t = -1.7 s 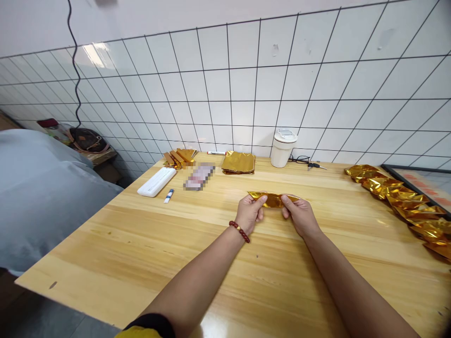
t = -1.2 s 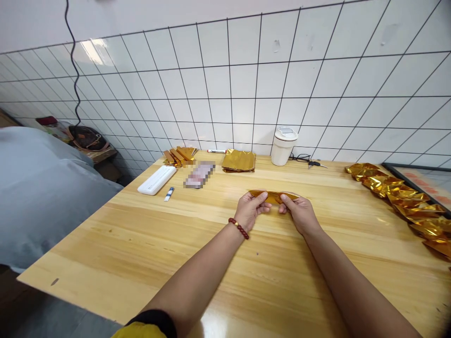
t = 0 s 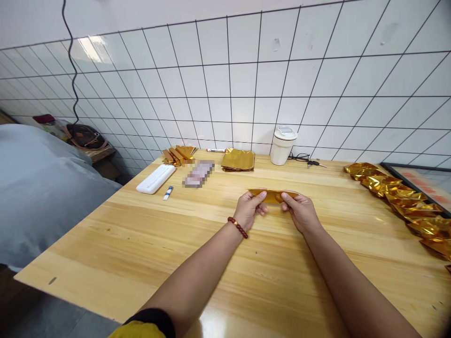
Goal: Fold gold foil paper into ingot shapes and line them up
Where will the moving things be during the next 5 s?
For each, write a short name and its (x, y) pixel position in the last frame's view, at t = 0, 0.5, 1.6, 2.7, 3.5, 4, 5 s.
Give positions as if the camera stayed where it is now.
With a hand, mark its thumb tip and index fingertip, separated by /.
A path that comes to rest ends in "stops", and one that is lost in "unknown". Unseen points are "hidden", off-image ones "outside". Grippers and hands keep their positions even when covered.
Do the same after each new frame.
left hand: (269, 192)/(266, 194) (269, 192)/(266, 194) (269, 190)/(267, 195) (272, 195)/(269, 199) (259, 188)/(263, 196) (263, 188)/(258, 200) (263, 187)/(256, 198)

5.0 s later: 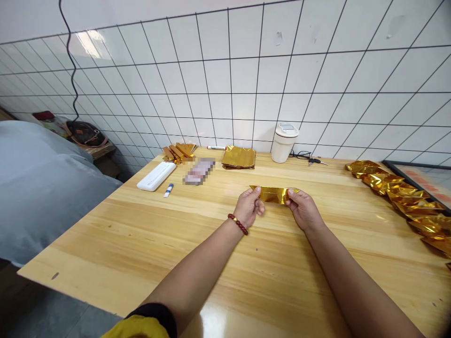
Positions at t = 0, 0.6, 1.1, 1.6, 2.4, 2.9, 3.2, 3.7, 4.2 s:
left hand: (264, 184)/(257, 196) (262, 183)/(262, 190) (270, 190)/(266, 191) (273, 193)/(266, 189) (272, 191)/(267, 194) (269, 188)/(265, 191) (268, 188)/(262, 194) (266, 187)/(264, 188) (271, 191)/(267, 194)
right hand: (288, 190)/(287, 195) (285, 189)/(282, 190) (276, 195)/(278, 197) (276, 197)/(279, 200) (274, 197)/(276, 199) (279, 195)/(285, 203) (280, 194)/(286, 203) (278, 196)/(285, 206) (277, 195)/(277, 198)

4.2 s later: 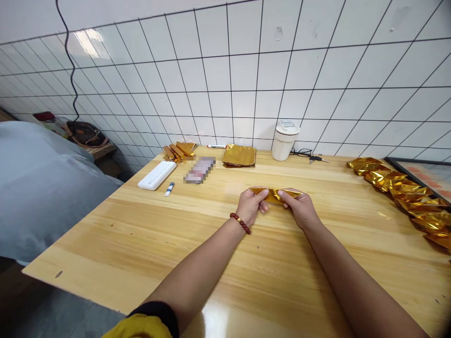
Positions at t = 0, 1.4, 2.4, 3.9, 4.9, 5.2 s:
folded gold foil paper: (274, 194) (273, 192) (273, 188) (285, 191) (281, 192) (275, 189)
left hand: (272, 189)/(268, 192) (265, 185)/(261, 190) (261, 184)/(260, 183) (272, 192)/(275, 187) (273, 190)/(274, 185) (265, 185)/(263, 182)
right hand: (277, 193)/(278, 196) (281, 191)/(283, 197) (282, 187)/(282, 188) (281, 192)/(291, 174) (293, 190)/(287, 183) (287, 188)/(280, 184)

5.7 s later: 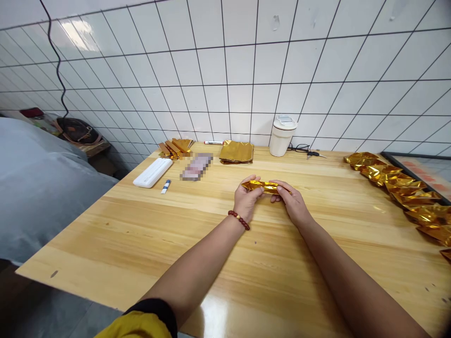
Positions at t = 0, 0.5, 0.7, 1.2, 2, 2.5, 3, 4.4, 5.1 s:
left hand: (266, 188)/(256, 178) (261, 186)/(257, 181) (257, 185)/(257, 181) (258, 183)/(260, 178) (263, 181)/(255, 174) (270, 188)/(265, 184) (260, 184)/(257, 176) (266, 181)/(265, 185) (262, 178)/(260, 183)
right hand: (276, 186)/(269, 183) (276, 187)/(268, 184) (278, 186)/(268, 184) (282, 183)/(274, 180) (274, 187)/(275, 184) (272, 191)/(272, 183) (279, 186)/(278, 181) (283, 182)/(284, 185) (277, 186)/(281, 181)

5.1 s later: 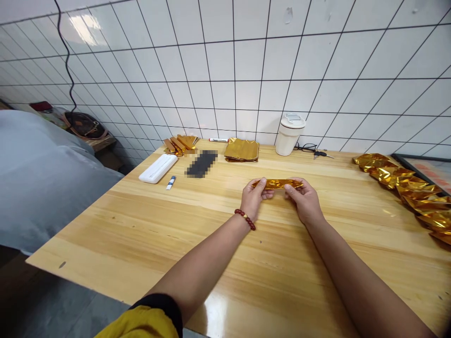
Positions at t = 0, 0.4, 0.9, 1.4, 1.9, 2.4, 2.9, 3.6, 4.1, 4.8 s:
folded gold foil paper: (277, 184) (277, 182) (277, 182) (277, 189) (278, 190) (274, 192) (275, 191) (278, 192) (285, 194) (264, 180)
left hand: (268, 177)/(266, 182) (270, 181)/(266, 179) (264, 174)/(266, 184) (267, 178)/(263, 181) (268, 185)/(264, 183) (263, 190)/(263, 185) (266, 190)/(264, 186) (273, 188)/(266, 186) (286, 194)/(280, 195) (271, 183)/(264, 180)
right hand: (284, 185)/(287, 180) (284, 186)/(287, 176) (286, 185)/(291, 175) (288, 184)/(293, 182) (295, 181)/(294, 183) (287, 189)/(292, 184) (286, 188)/(293, 185) (296, 181)/(293, 182) (293, 183)/(298, 179) (264, 207)/(279, 171)

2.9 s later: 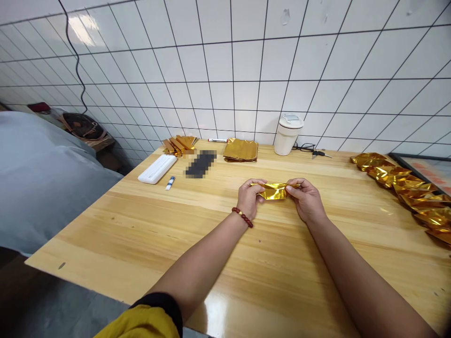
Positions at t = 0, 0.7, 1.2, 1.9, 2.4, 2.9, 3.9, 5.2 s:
folded gold foil paper: (274, 191) (277, 191) (284, 194) (263, 180) (268, 184) (270, 178) (276, 184) (279, 189)
left hand: (264, 190)/(263, 185) (272, 187)/(265, 186) (284, 194)/(279, 195) (270, 183)/(263, 180) (271, 183)/(265, 179) (272, 184)/(263, 180) (274, 187)/(268, 181) (275, 183)/(272, 188)
right hand: (285, 188)/(291, 185) (295, 180)/(292, 181) (291, 183)/(297, 179) (263, 207)/(277, 170) (271, 196)/(271, 177) (281, 189)/(276, 184) (285, 186)/(285, 184) (288, 182)/(286, 184)

